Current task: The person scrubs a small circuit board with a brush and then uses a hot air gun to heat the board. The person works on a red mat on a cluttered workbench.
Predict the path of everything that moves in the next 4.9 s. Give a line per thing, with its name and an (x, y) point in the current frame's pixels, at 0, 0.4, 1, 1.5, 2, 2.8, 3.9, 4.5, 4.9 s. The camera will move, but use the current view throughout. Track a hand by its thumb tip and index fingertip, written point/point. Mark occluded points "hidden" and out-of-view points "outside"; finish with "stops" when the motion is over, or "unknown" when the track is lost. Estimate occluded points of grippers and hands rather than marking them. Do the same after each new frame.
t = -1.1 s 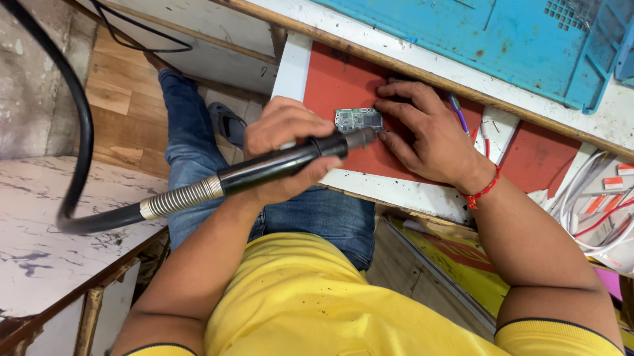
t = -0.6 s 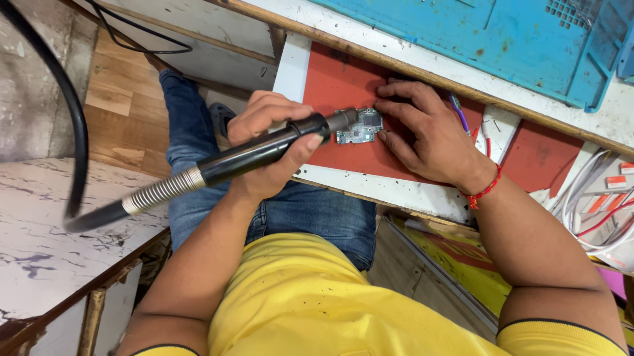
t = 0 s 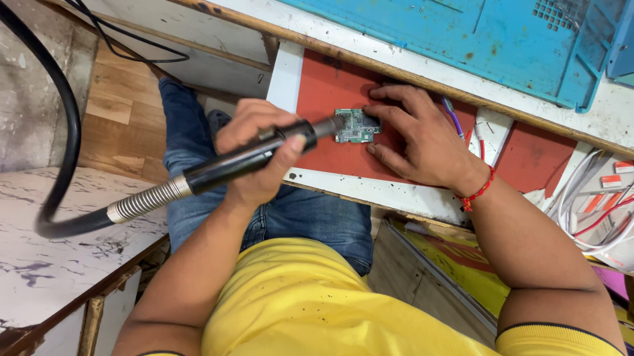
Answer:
black hot air gun: (233, 166) (236, 171) (227, 165) (228, 164) (233, 164) (253, 174) (251, 171) (237, 168) (236, 163)
left hand: (307, 146)/(297, 128) (305, 145)/(298, 131) (295, 152)/(293, 134) (295, 137)/(287, 125) (304, 140)/(291, 120) (322, 160)/(310, 130) (321, 160)/(309, 132) (309, 153)/(298, 131) (315, 154)/(303, 132)
right hand: (375, 150)/(368, 108) (374, 146)/(367, 105) (370, 147)/(365, 108) (373, 144)/(367, 106) (374, 146)/(365, 106) (378, 137)/(367, 103) (375, 136)/(365, 102) (374, 143)/(366, 101) (375, 143)/(367, 101)

